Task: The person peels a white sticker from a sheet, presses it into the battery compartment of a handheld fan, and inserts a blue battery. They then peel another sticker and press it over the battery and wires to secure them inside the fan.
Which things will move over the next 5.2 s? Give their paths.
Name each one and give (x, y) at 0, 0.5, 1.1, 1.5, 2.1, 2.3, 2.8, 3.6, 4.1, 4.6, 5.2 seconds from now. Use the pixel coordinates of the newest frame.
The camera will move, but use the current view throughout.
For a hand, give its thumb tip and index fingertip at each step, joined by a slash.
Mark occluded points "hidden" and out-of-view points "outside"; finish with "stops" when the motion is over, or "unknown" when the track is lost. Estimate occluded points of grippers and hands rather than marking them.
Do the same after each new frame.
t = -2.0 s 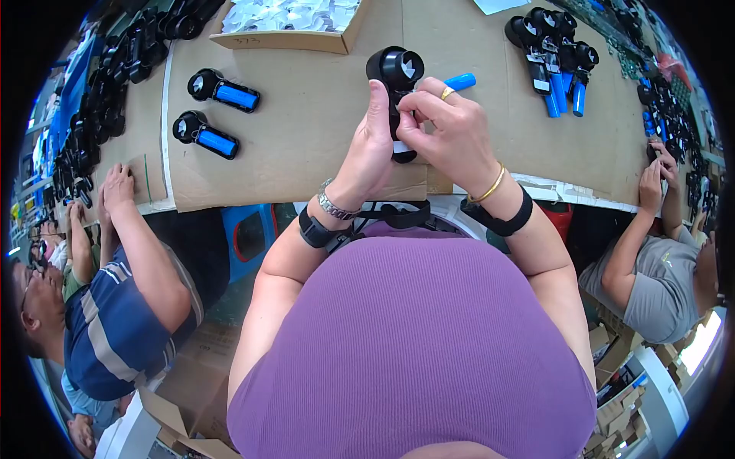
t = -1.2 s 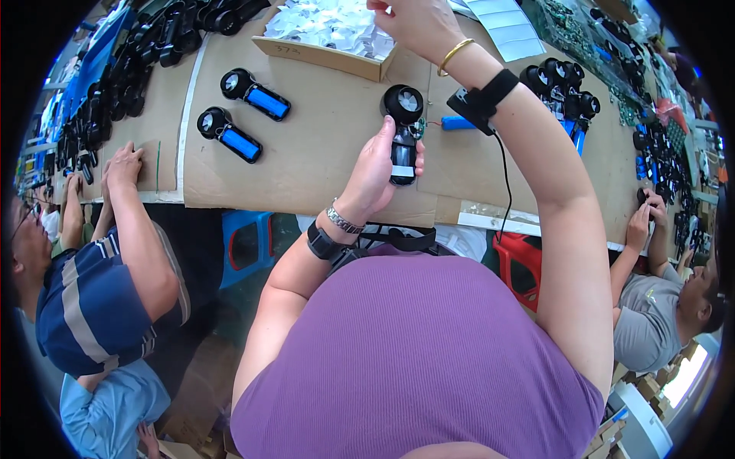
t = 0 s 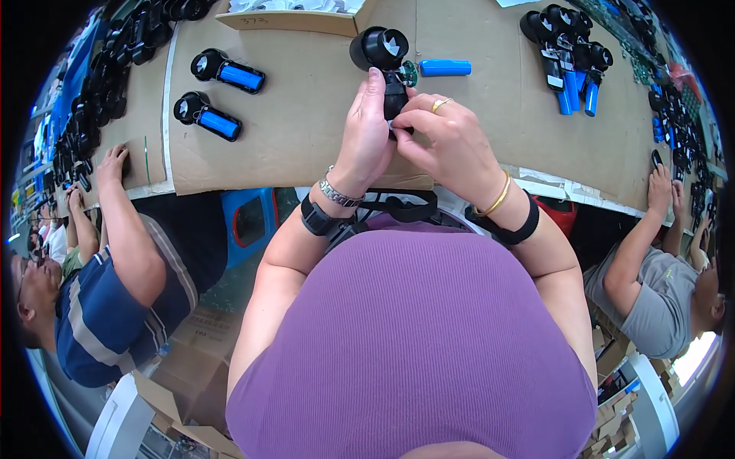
black handheld fan: (389, 83) (391, 85) (393, 80) (379, 91) (398, 90) (401, 91) (403, 101) (407, 103) stops
white sticker backing strip: (393, 125) (394, 127) (414, 108) hidden hidden hidden hidden hidden hidden hidden hidden
left hand: (367, 70)/(400, 75) (369, 72)/(402, 78) (367, 69)/(399, 75) (362, 78)/(397, 85) (379, 72)/(412, 88) (379, 71)/(414, 85) (379, 79)/(420, 97) (373, 76)/(422, 100) (378, 81)/(427, 101) (383, 79)/(426, 107) (377, 75)/(424, 103)
right hand: (402, 133)/(402, 124) (405, 134)/(404, 126) (419, 113)/(422, 107) outside (432, 22)/(422, 15) (448, 79)/(438, 65) (434, 96)/(429, 83) (426, 104)/(421, 92) (428, 104)/(424, 92) (427, 102)/(422, 91) (434, 94)/(429, 87)

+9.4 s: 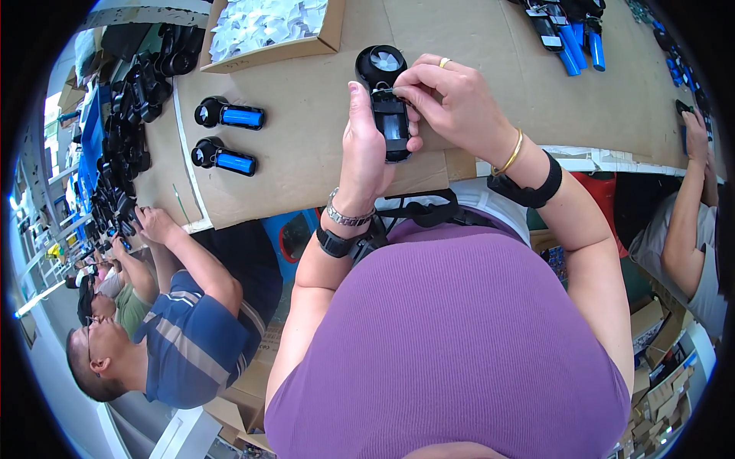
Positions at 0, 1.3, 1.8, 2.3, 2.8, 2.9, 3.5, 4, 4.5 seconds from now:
black handheld fan: (387, 103) (381, 100) (381, 100) (382, 98) (355, 86) (353, 86) (362, 83) (367, 83) (373, 78)
blue cylindrical battery: (429, 75) (429, 75) (429, 75) (430, 93) (431, 108) (428, 109) (425, 108) (401, 104) (396, 97)
left hand: (348, 84)/(404, 96) (358, 96)/(403, 91) (368, 96)/(402, 93) (368, 89)/(400, 90) (334, 75)/(376, 74) (334, 75)/(375, 74) (348, 73)/(382, 76) (348, 72)/(380, 71) (355, 72)/(384, 70)
right hand: (405, 89)/(402, 88) (411, 110)/(412, 97) (411, 105)/(408, 95) (417, 93)/(414, 79) (434, 121)/(427, 99) (434, 126)/(427, 107) (443, 130)/(434, 106) (414, 124)/(413, 99) (409, 120)/(409, 96)

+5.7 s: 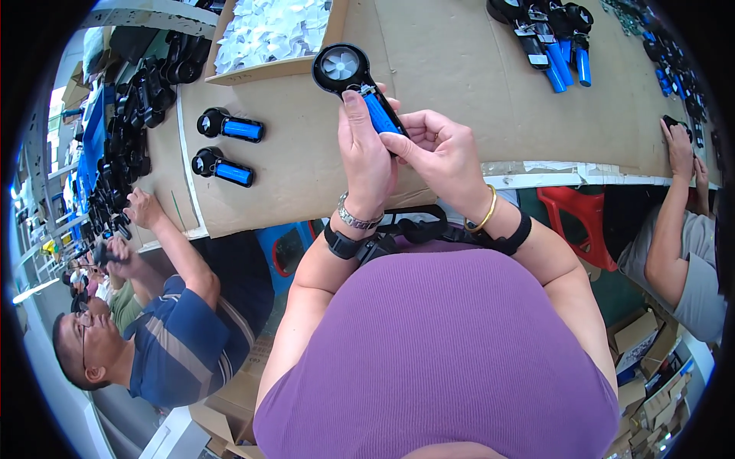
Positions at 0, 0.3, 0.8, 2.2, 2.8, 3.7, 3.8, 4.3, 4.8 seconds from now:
black handheld fan: (361, 98) (354, 99) (319, 119) (316, 138) (313, 138) (307, 136) (305, 137) (296, 140) (292, 122)
blue cylindrical battery: (380, 116) (368, 117) (334, 136) (340, 135) (336, 134) (329, 134) (327, 135) (316, 139) (307, 130)
left hand: (341, 93)/(379, 88) (341, 107)/(361, 100) (324, 128)/(335, 109) (317, 136)/(346, 118) (317, 139)/(341, 118) (311, 136)/(336, 113) (310, 138)/(335, 114) (301, 139)/(327, 117) (275, 164)/(279, 154)
right hand: (388, 137)/(389, 124) (370, 141)/(379, 131) (344, 162)/(351, 151) (385, 136)/(363, 155) (380, 134)/(360, 154) (374, 133)/(353, 155) (373, 133)/(353, 155) (363, 133)/(345, 155) (322, 131)/(336, 127)

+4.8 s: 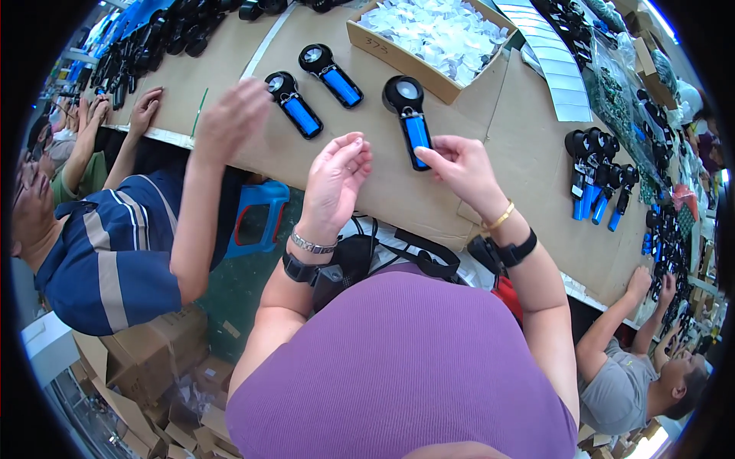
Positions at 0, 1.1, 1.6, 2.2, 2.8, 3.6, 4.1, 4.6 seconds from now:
black handheld fan: (411, 122) (369, 84) stops
blue cylindrical battery: (418, 138) (376, 99) stops
black handheld fan: hidden (583, 164) (572, 161) (485, 162) (479, 166) (471, 162) (468, 164) (477, 172)
blue cylindrical battery: hidden (583, 196) (561, 185) (524, 170) (524, 165) (512, 162) stops
left hand: (356, 142)/(362, 136) (465, 158)/(471, 159) (476, 165)/(482, 168) (469, 141)/(480, 155) (456, 137)/(476, 164) (450, 138)/(478, 167) (457, 140)/(485, 167) (449, 136)/(486, 163)
right hand: (420, 146)/(422, 150) (572, 183)/(585, 186) (551, 167)/(566, 171) (485, 187)/(502, 168) (516, 174)/(519, 163) (470, 188)/(464, 174) (468, 190)/(464, 173) (477, 185)/(483, 173)

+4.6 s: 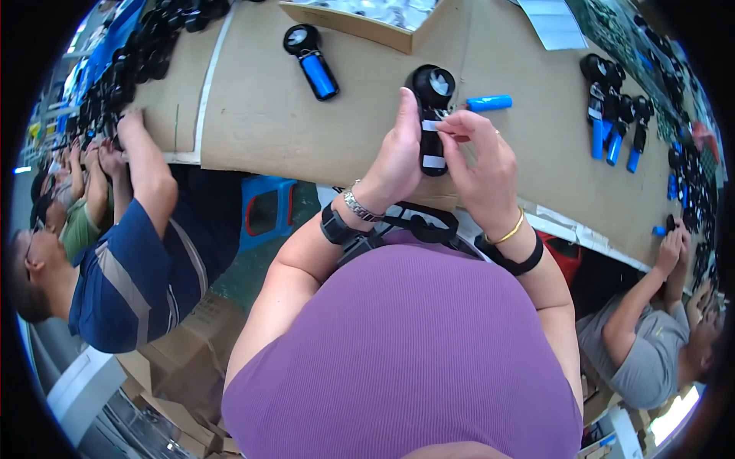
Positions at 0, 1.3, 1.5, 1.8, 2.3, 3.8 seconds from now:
white sticker backing strip: (432, 125) (433, 127) (433, 127) (433, 126) (434, 124) (429, 51)
left hand: (402, 86)/(458, 108) (408, 91)/(462, 124) (408, 89)/(461, 125) (408, 89)/(461, 126) (411, 88)/(465, 125) (397, 90)/(443, 111)
right hand: (448, 135)/(450, 119) (437, 133)/(451, 129) (437, 133)/(452, 130) (436, 133)/(451, 128) (436, 131)/(453, 133) (441, 61)/(440, 56)

